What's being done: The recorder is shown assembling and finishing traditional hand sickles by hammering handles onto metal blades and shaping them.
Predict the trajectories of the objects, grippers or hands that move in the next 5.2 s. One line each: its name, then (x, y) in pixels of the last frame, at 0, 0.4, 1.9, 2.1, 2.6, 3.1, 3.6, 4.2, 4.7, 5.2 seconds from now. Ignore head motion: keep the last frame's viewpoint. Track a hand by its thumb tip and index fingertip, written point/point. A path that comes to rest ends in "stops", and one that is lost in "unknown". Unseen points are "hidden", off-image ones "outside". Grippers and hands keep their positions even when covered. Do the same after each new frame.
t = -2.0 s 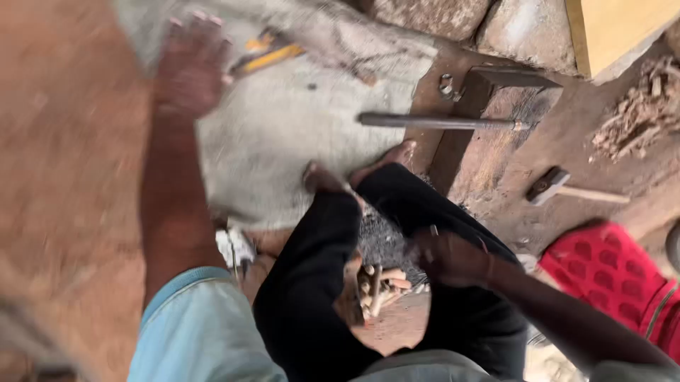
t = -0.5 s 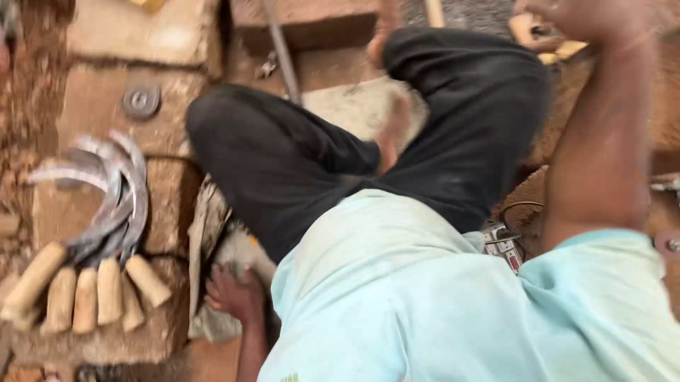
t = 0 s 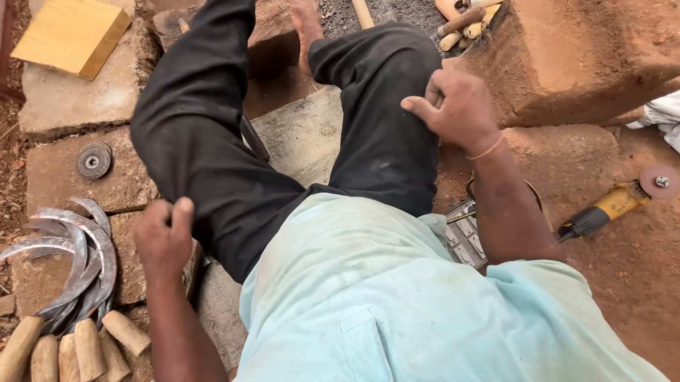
long metal rod: (251, 136) (251, 136) (234, 105) (231, 99) (223, 97) (220, 98) (222, 100) (233, 99) stops
wooden-handled hand hammer: (362, 14) (362, 14) (362, 14) (362, 14) (359, 18) outside (281, 7) (265, 12) (279, 11) (262, 12)
left hand: (190, 203)/(176, 231) (143, 175)/(114, 183) (204, 74)/(214, 80) (214, 77)/(218, 84) (229, 99)/(233, 112) (223, 100)/(236, 113) (229, 101)/(241, 115) (238, 104)/(252, 116) (238, 98)/(254, 118) (243, 104)/(249, 114)
right hand: (408, 99)/(433, 103) (424, 70)/(433, 59) (318, 57)/(320, 45) (326, 31)/(330, 22) (365, 57)/(379, 39) outside (245, 66)/(254, 51) (240, 60)/(243, 51) (256, 57)/(262, 58) (239, 55)/(245, 49)

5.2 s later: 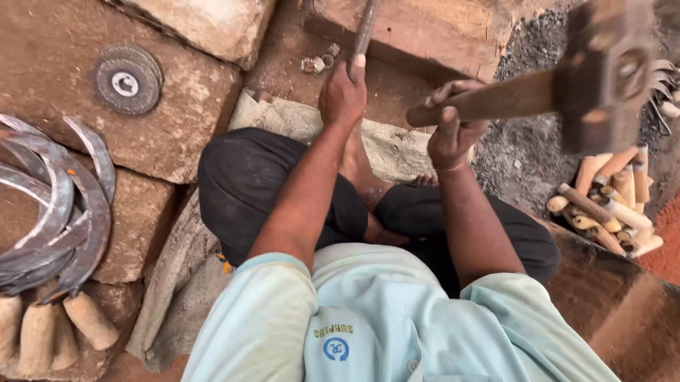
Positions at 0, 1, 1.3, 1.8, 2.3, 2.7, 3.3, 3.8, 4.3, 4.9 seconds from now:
long metal rod: (358, 55) (360, 56) (360, 46) (362, 39) (358, 43) (357, 49) (349, 54) (364, 46) (381, 47) (382, 57)
wooden-handled hand hammer: (528, 93) (556, 105) (410, 52) (422, 54) (414, 55) (406, 62) (406, 69) (447, 48) stops
left hand: (358, 66)/(352, 74) (368, 59)/(355, 73) (358, 52)/(353, 66) (361, 46)/(354, 67) (357, 43)/(358, 69) (359, 58)/(345, 67) (368, 43)/(352, 46) (387, 60)/(377, 61) (389, 66)/(381, 65) (397, 73)/(386, 70)
right hand: (451, 108)/(454, 87) (486, 123)/(477, 98) (414, 82)/(402, 88) (423, 78)/(410, 91) (417, 76)/(404, 90) (404, 85)/(402, 99) (390, 102)/(391, 101) (424, 38)/outside outside outside

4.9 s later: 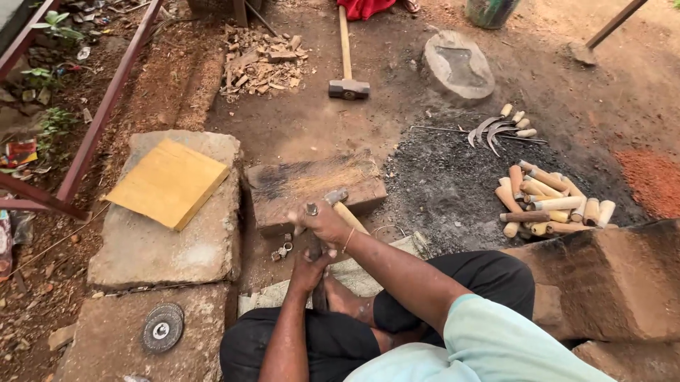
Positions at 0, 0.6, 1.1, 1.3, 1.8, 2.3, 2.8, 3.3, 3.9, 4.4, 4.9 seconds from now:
long metal rod: (316, 253) (315, 253) (300, 246) (297, 243) (285, 274) stops
wooden-handled hand hammer: (352, 221) (352, 221) (367, 242) (363, 242) (360, 230) (304, 199) (281, 213) (254, 238) (259, 227) (279, 204) (283, 202)
left hand: (334, 253)/(328, 254) (331, 252)/(309, 245) (304, 240)/(305, 248) (302, 238)/(303, 244) (268, 266)/(290, 263) (268, 280)/(293, 268) (274, 272)/(295, 265) (279, 267)/(292, 271) (272, 276)/(294, 265) (263, 281)/(286, 270) (264, 276)/(290, 267)
right hand: (290, 218)/(299, 226) (293, 219)/(306, 200) (375, 243)/(372, 247) (366, 263)/(362, 248) (364, 257)/(368, 239) (292, 215)/(309, 162) (289, 229)/(282, 187) (272, 253)/(245, 231) (278, 252)/(272, 208) (281, 219)/(292, 175) (291, 219)/(292, 183)

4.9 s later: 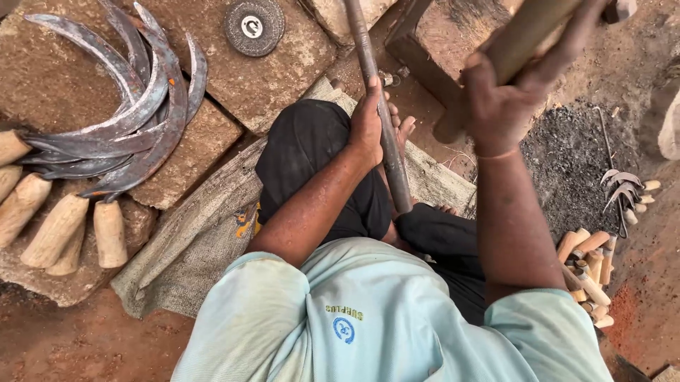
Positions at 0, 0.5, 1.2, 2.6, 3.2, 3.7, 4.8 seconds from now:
long metal rod: (378, 98) (374, 96) (376, 98) (395, 145) (388, 137) (393, 138) (392, 126)
wooden-handled hand hammer: (526, 40) (537, 33) (395, 32) (468, 141) (468, 170) (468, 150) (492, 155)
left hand: (368, 79)/(388, 97) (356, 78)/(385, 91) (359, 73)/(384, 87) (410, 129)/(406, 131) (399, 120)/(392, 138) (408, 124)/(402, 108) (410, 100)/(406, 121)
right hand: (479, 63)/(568, 31) (489, 53)/(606, 12) (418, 85)/(421, 35) (445, 151)/(470, 122) (424, 203)/(454, 159) (438, 166)/(464, 132) (635, 121)/(598, 72)

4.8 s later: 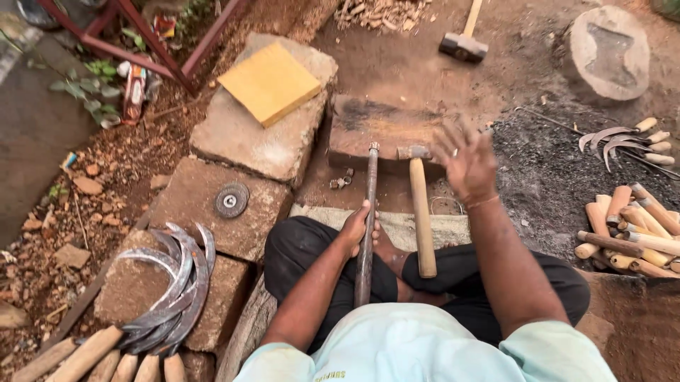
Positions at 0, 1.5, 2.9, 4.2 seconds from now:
long metal rod: (368, 225) (366, 207) (369, 212) (366, 213)
wooden-handled hand hammer: (421, 207) (421, 207) (421, 207) (439, 192)
right hand: (492, 132)/(462, 116) outside (378, 134)/(385, 119) (430, 227)/(435, 207)

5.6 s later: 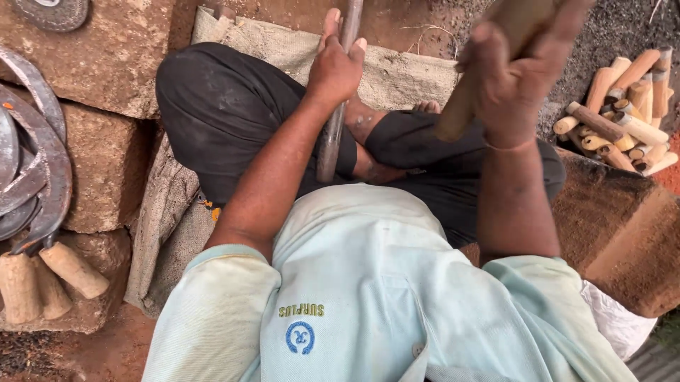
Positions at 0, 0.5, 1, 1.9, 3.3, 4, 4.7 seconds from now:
long metal rod: (344, 64) (347, 44) (337, 33) (340, 39) (344, 48) (343, 54) (349, 42)
wooden-handled hand hammer: (510, 42) (417, 35) (403, 21) (403, 21) (456, 29) (491, 19) (406, 11)
left hand: (355, 44)/(335, 40) (365, 33)/(333, 1) (361, 19)/(338, 2) (357, 9)/outside (361, 19)/(352, 15) (339, 8)/(356, 31) (350, 6)/(363, 23)
right hand: (486, 26)/outside (406, 52)/(423, 11) (427, 308)/(330, 247) (399, 39)/outside (433, 33)/outside (464, 29)/outside (393, 54)/outside

